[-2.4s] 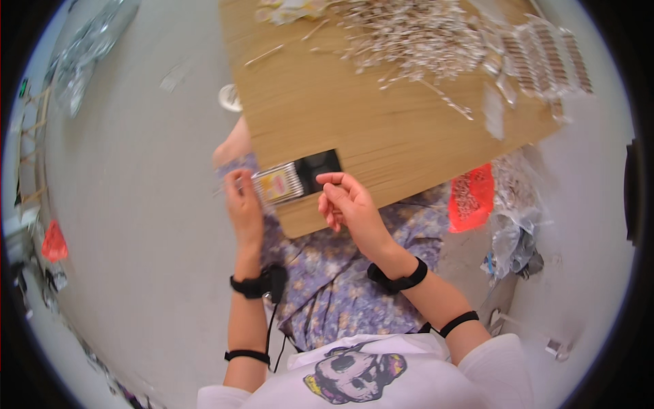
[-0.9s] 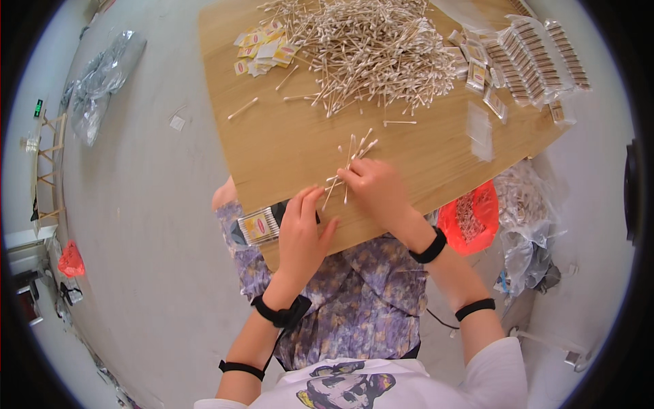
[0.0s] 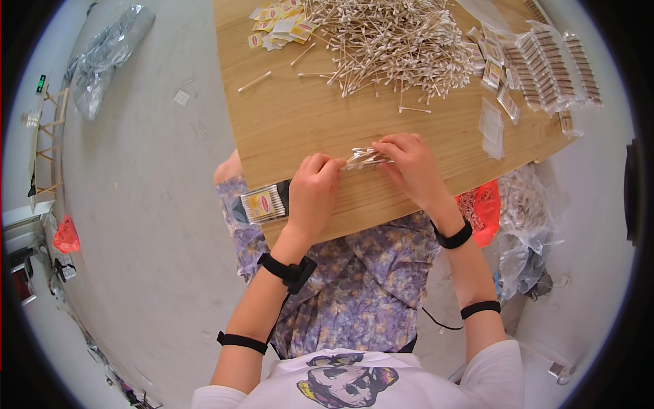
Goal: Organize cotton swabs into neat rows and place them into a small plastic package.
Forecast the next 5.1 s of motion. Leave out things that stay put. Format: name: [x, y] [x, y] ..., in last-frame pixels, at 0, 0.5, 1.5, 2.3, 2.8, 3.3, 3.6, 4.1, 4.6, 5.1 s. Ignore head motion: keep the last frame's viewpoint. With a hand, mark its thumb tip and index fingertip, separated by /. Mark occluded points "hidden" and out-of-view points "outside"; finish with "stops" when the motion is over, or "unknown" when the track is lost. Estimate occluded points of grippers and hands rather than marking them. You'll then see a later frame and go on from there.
bunch of cotton swabs: [366, 157] [372, 169] [352, 176] [352, 179] [353, 173] [351, 171] [355, 167] [357, 167] [358, 177] [355, 178]
single cotton swab: [415, 109] [415, 109] [415, 109] [353, 140] hidden hidden hidden hidden hidden hidden
left hand: [340, 170]/[341, 165] [334, 162]/[333, 157] [384, 212]/[357, 163] [386, 218]/[363, 171] [384, 202]/[353, 156] [385, 205]/[354, 155] [376, 183]/[348, 134] [375, 185]/[346, 137] [376, 199]/[347, 149] [304, 171]/[301, 141]
right hand: [383, 165]/[376, 146] [395, 173]/[394, 168] [420, 132]/[420, 113] [367, 139]/[363, 133] [392, 163]/[386, 148] [396, 170]/[394, 155] [390, 170]/[389, 154] [373, 148]/[369, 143] [385, 155]/[382, 141] [410, 165]/[397, 146]

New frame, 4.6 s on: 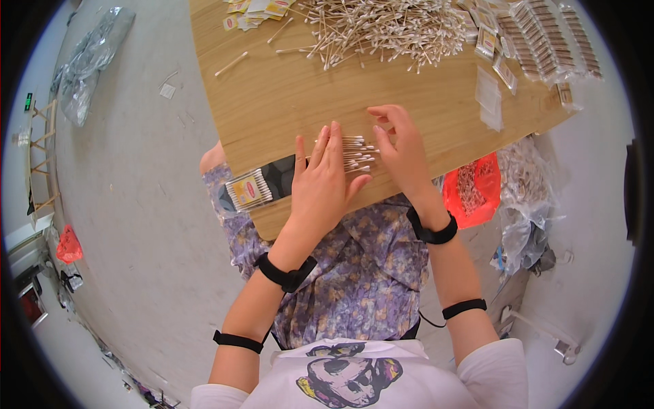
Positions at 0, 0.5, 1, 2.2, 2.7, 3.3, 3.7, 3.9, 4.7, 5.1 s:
bunch of cotton swabs: [347, 154] [343, 155] [340, 155] [342, 171] [339, 149] [335, 152] stops
left hand: [368, 176]/[333, 125] [286, 152]/[283, 120] [292, 146]/[291, 112] [377, 205]/[339, 151] [371, 176]/[330, 125] [273, 137]/[276, 106] [277, 139]/[285, 107] [289, 140]/[291, 109] [349, 231]/[343, 184] [350, 235]/[341, 183]
right hand: [375, 129]/[371, 115] [403, 138]/[387, 119] [394, 138]/[381, 117] [421, 143]/[401, 124] [414, 139]/[394, 120] [400, 115]/[375, 95] [400, 122]/[370, 102] [387, 126]/[364, 106] [359, 162]/[361, 160] [359, 162]/[362, 159]

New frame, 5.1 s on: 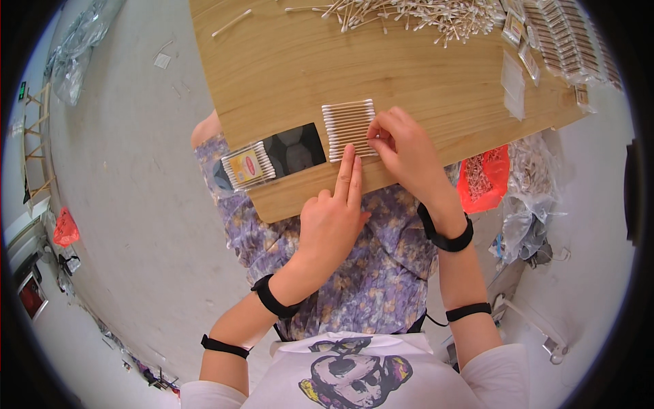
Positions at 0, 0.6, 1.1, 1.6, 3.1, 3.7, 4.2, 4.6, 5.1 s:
single cotton swab: hidden [355, 134] [360, 134] [380, 125] hidden hidden hidden hidden hidden
single cotton swab: hidden hidden hidden hidden [351, 148] [460, 166] hidden hidden hidden
left hand: [359, 217]/[353, 160] [356, 216]/[352, 160] [356, 197]/[356, 146] [358, 194]/[357, 146] [344, 193]/[352, 151] [345, 191]/[349, 146] [288, 118]/[285, 85] [289, 102]/[292, 71] [302, 114]/[307, 78]
right hand: [375, 138]/[378, 135] [381, 137]/[383, 131] [384, 137]/[386, 133] [398, 133]/[400, 130] [363, 144]/[368, 141] [471, 174]/[473, 171] [485, 135]/[471, 117] [428, 99]/[405, 74] [424, 110]/[391, 82]

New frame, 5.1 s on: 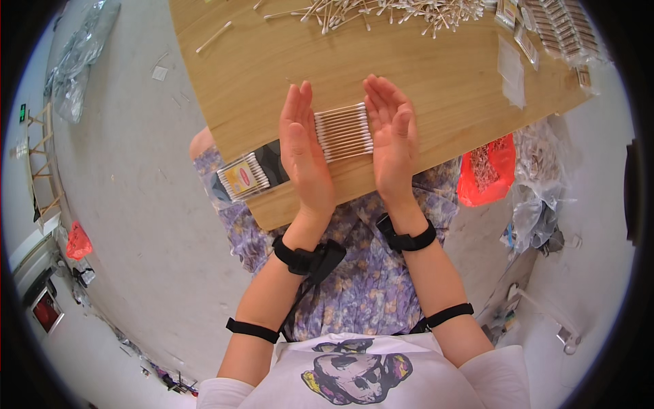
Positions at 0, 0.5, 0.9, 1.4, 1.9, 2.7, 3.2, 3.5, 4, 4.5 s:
left hand: [286, 123]/[293, 85] [348, 156]/[323, 99] [374, 173]/[339, 114] [374, 170]/[338, 113] [375, 169]/[339, 113] [332, 176]/[293, 127] [285, 132]/[282, 93] [281, 129]/[281, 91] [363, 175]/[318, 115] [376, 174]/[334, 114]
right hand: [412, 108]/[378, 80] [373, 134]/[376, 123] [369, 140]/[374, 137] [372, 137]/[375, 134] [388, 141]/[391, 134] [486, 149]/[472, 132] [412, 114]/[382, 86] [412, 112]/[379, 84] [408, 117]/[404, 103] [396, 144]/[386, 141]

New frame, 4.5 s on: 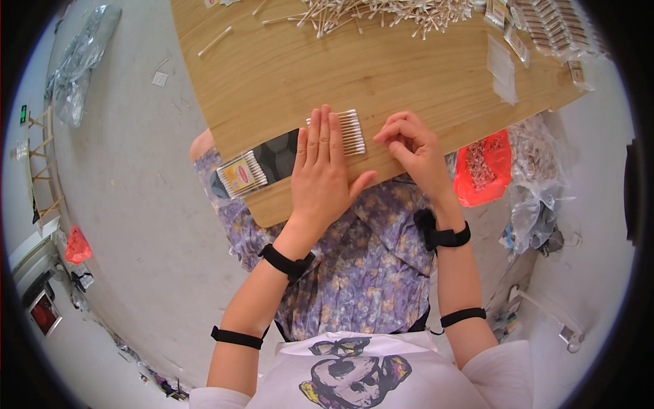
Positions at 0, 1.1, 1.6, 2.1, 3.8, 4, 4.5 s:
right hand: [391, 143]/[381, 140] [391, 146]/[377, 144] [386, 148]/[372, 150] [390, 144]/[373, 143] [389, 145]/[369, 129] [389, 141]/[367, 122] [384, 137]/[366, 121]

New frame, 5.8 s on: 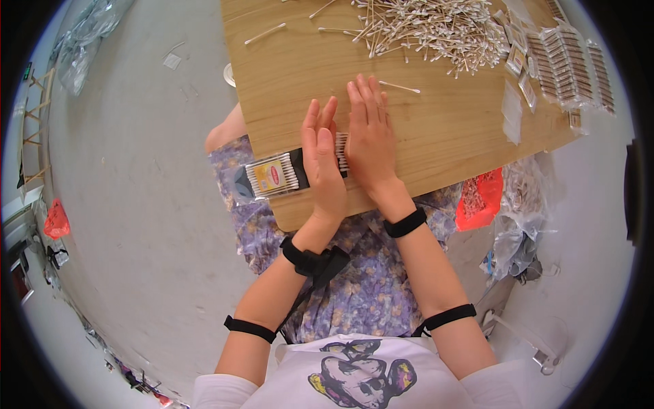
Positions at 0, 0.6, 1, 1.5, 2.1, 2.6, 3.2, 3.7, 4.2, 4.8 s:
bunch of cotton swabs: [344, 154] [358, 155] [357, 154] [344, 158] [337, 156] [342, 154] hidden hidden hidden [276, 173]
left hand: [316, 127]/[311, 98] [322, 140]/[317, 106] [381, 179]/[357, 127] [290, 154]/[286, 121] [308, 145]/[306, 113] [254, 155]/[243, 125] [249, 141]/[257, 162] [251, 140]/[268, 145] [254, 138]/[268, 147] [231, 151]/[240, 157]
right hand: [352, 119]/[353, 82] [412, 135]/[395, 109] [436, 136]/[423, 108] [350, 121]/[357, 87] [339, 124]/[340, 89] [344, 125]/[338, 89] unknown

